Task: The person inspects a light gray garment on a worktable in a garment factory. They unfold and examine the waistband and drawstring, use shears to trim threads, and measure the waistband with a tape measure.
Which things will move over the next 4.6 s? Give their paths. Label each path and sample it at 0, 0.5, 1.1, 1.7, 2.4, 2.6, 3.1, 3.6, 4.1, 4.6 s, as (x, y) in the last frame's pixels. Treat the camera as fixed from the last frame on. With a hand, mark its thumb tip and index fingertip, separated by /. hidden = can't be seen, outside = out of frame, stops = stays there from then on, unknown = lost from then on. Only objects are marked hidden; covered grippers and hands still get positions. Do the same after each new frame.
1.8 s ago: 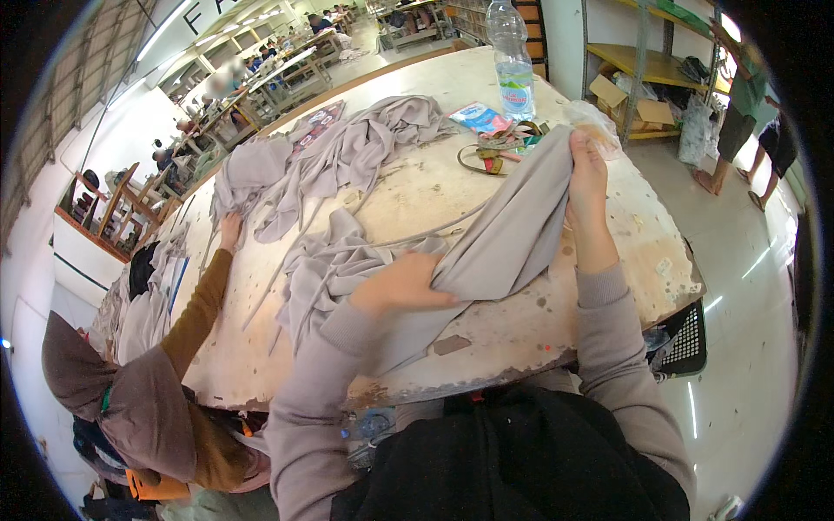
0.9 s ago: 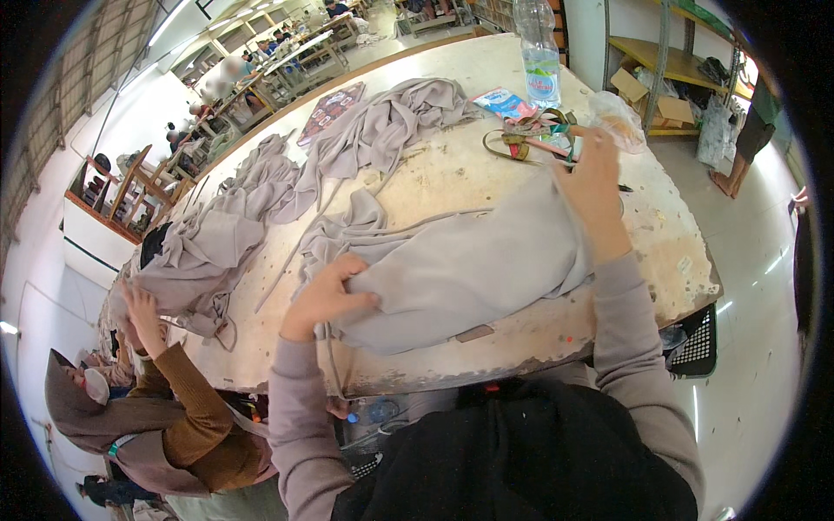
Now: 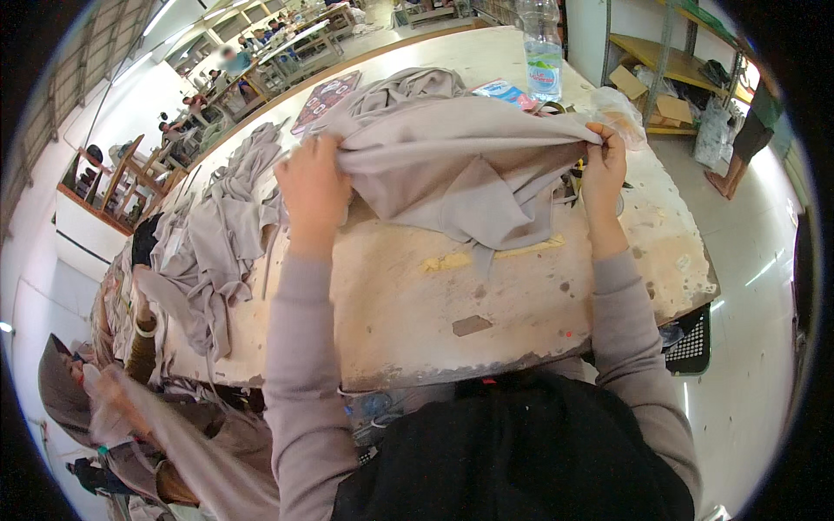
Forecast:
light gray garment with ties: (456, 169) (426, 225) (427, 211) (431, 207) (441, 204) (425, 206) (420, 216) (430, 220) (446, 220) (434, 225)
left hand: (340, 171)/(335, 145) (389, 266)/(390, 253) (463, 276)/(463, 282) (426, 265)/(430, 272) (446, 271)/(444, 260) (443, 269)/(440, 266) (450, 277)/(441, 270) (439, 281)/(444, 274) (388, 248)/(394, 254) (398, 246)/(412, 254)
right hand: (586, 142)/(584, 128) (513, 189)/(508, 178) (475, 242)/(482, 260) (500, 209)/(497, 189) (445, 273)/(442, 224) (449, 270)/(446, 219) (628, 154)/(637, 139) (466, 270)/(471, 264) (504, 218)/(516, 235) (523, 234)/(534, 230)

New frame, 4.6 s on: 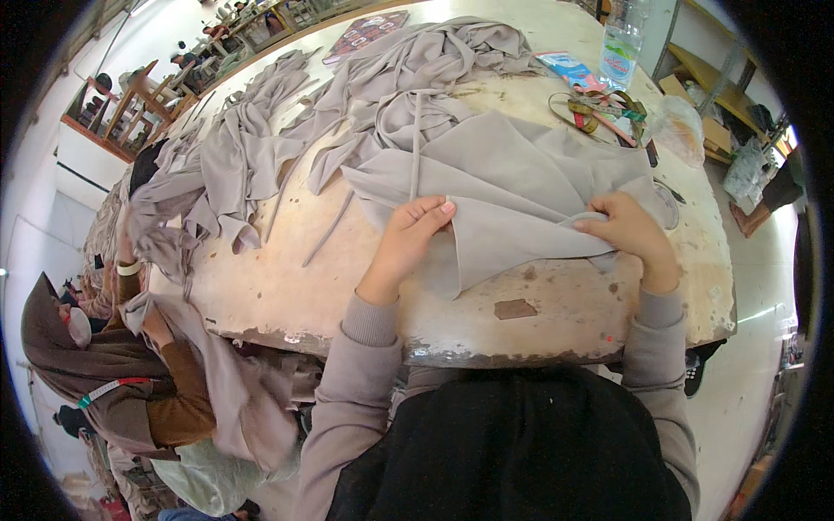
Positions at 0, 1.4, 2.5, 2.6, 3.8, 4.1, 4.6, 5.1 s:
light gray garment with ties: (495, 189) (547, 176) (531, 197) (529, 197) (539, 192) (540, 189) (540, 188) (532, 197)
left hand: (451, 204)/(464, 216) (386, 160)/(384, 133) (459, 244)/(462, 232) (453, 236)/(456, 223) (500, 226)/(505, 228) (516, 241)/(507, 228) (500, 234)/(505, 242) (499, 251)/(500, 226)
right hand: (583, 221)/(593, 220) (729, 171)/(717, 162) (622, 163)/(620, 178) (621, 163)/(622, 177) (512, 236)/(512, 223) (519, 235)/(520, 238) (530, 227)/(521, 230) (619, 171)/(607, 171)

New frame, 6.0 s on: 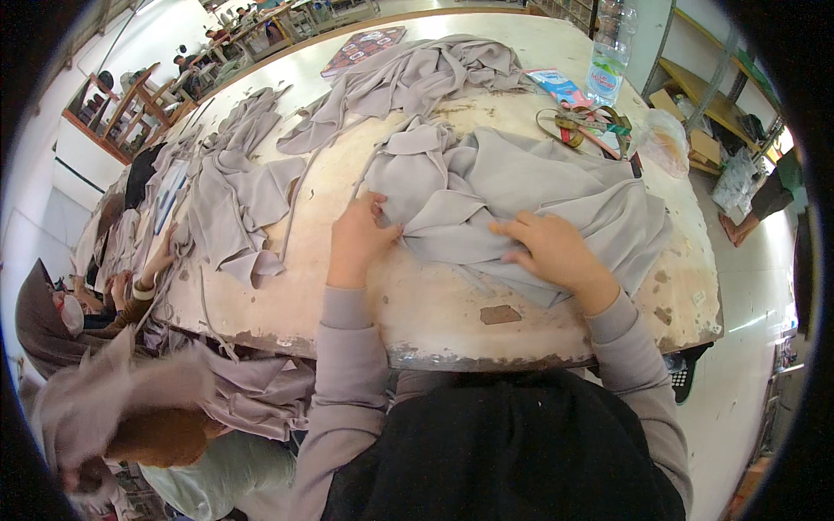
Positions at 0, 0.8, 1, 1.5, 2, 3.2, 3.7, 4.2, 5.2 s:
light gray garment with ties: (508, 208) (516, 209) (513, 210) (523, 207) (518, 209) (516, 215) (468, 318) (782, 348) hidden
left hand: (388, 219)/(384, 209) (422, 222)/(420, 208) (439, 242)/(436, 231) (473, 273)/(470, 271) (466, 264)/(465, 241) (339, 186)/(342, 176) (469, 259)/(473, 227) (445, 237)/(437, 214) (440, 278)/(442, 281)
right hand: (517, 244)/(514, 227) (524, 245)/(525, 230) (585, 197)/(588, 188) (493, 260)/(486, 240) (516, 250)/(518, 224) (553, 222)/(565, 190) (475, 279)/(485, 204) (737, 329)/(746, 320) (470, 88)/(466, 85)

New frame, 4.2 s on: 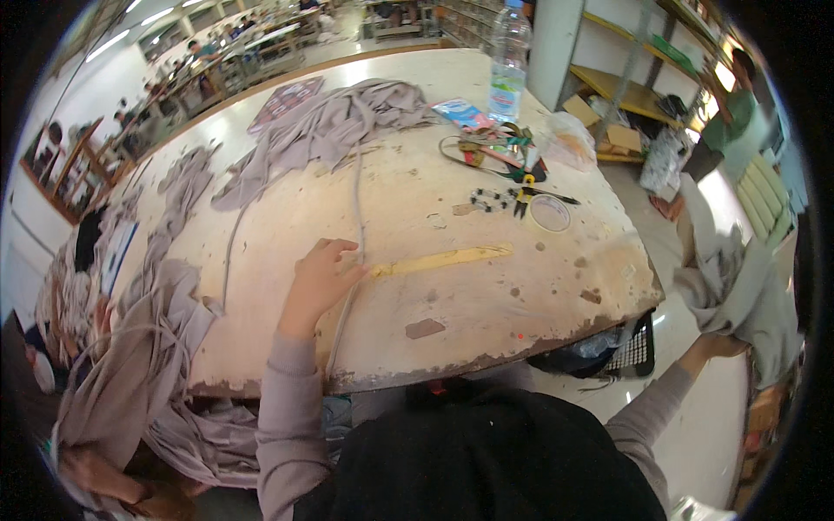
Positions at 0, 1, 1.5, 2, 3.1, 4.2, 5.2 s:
light gray garment with ties: (332, 128) (335, 129) (351, 167) (347, 164) (371, 242) (378, 248) (354, 249)
left hand: (363, 268)/(354, 249) (362, 304)/(365, 307) (339, 247)/(332, 231) (301, 241)/(311, 239) (223, 221)/(209, 209) (373, 263)/(369, 274) (421, 281)/(415, 277)
right hand: (681, 288)/(689, 278) (376, 130)/(373, 127) (385, 208)/(369, 185) (430, 76)/(435, 60) (509, 170)/(512, 142) (494, 213)/(493, 215) (459, 237)/(453, 226)

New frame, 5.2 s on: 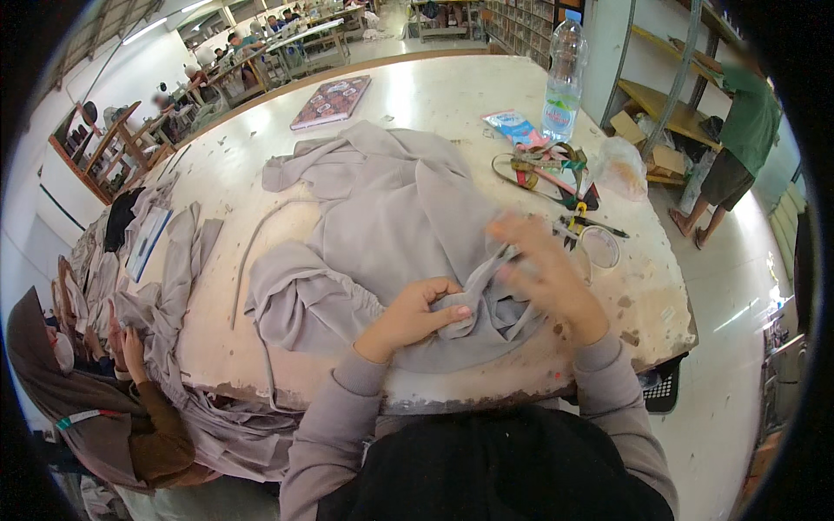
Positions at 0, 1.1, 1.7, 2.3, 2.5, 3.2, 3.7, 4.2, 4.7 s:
light gray garment with ties: (397, 267) (435, 248) (417, 261) (464, 266) (444, 267) (434, 291) (424, 272) (433, 272) (419, 234)
left hand: (466, 312)/(459, 306) (280, 271)/(278, 279) (275, 267)/(274, 285) (254, 262)/(252, 275) (382, 306)/(372, 292) (347, 298)/(347, 300) (264, 257)/(266, 255) (293, 304)/(293, 304) (235, 224)/(249, 235)
right hand: (509, 270)/(504, 257) (629, 241)/(631, 247) (666, 240)/(666, 256) (647, 269)/(650, 280) (557, 273)/(562, 252) (555, 254)/(548, 250) (524, 190)/(533, 146) (608, 252)/(609, 229) (602, 152)/(606, 136)

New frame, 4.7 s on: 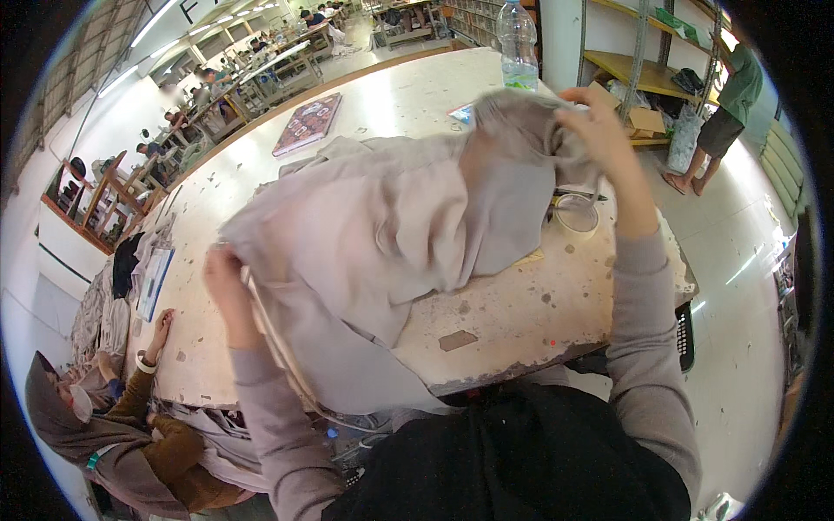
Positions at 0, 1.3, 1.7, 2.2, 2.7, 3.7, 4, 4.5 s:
light gray garment with ties: (391, 228) (409, 177) (407, 218) (415, 225) (426, 228) (422, 230) (434, 237) (427, 221)
left hand: (231, 247)/(246, 256) (343, 192)/(353, 155) (406, 268)/(404, 247) (433, 291)/(427, 264) (415, 267)/(412, 267) (439, 288)/(437, 276) (377, 271)/(378, 259) (257, 215)/(260, 201)
right hand: (552, 119)/(555, 104) (449, 197)/(450, 180) (476, 257)/(463, 246) (462, 290)/(443, 268) (481, 273)/(476, 254) (456, 275)/(451, 262) (528, 203)/(523, 191) (566, 165)/(567, 158)

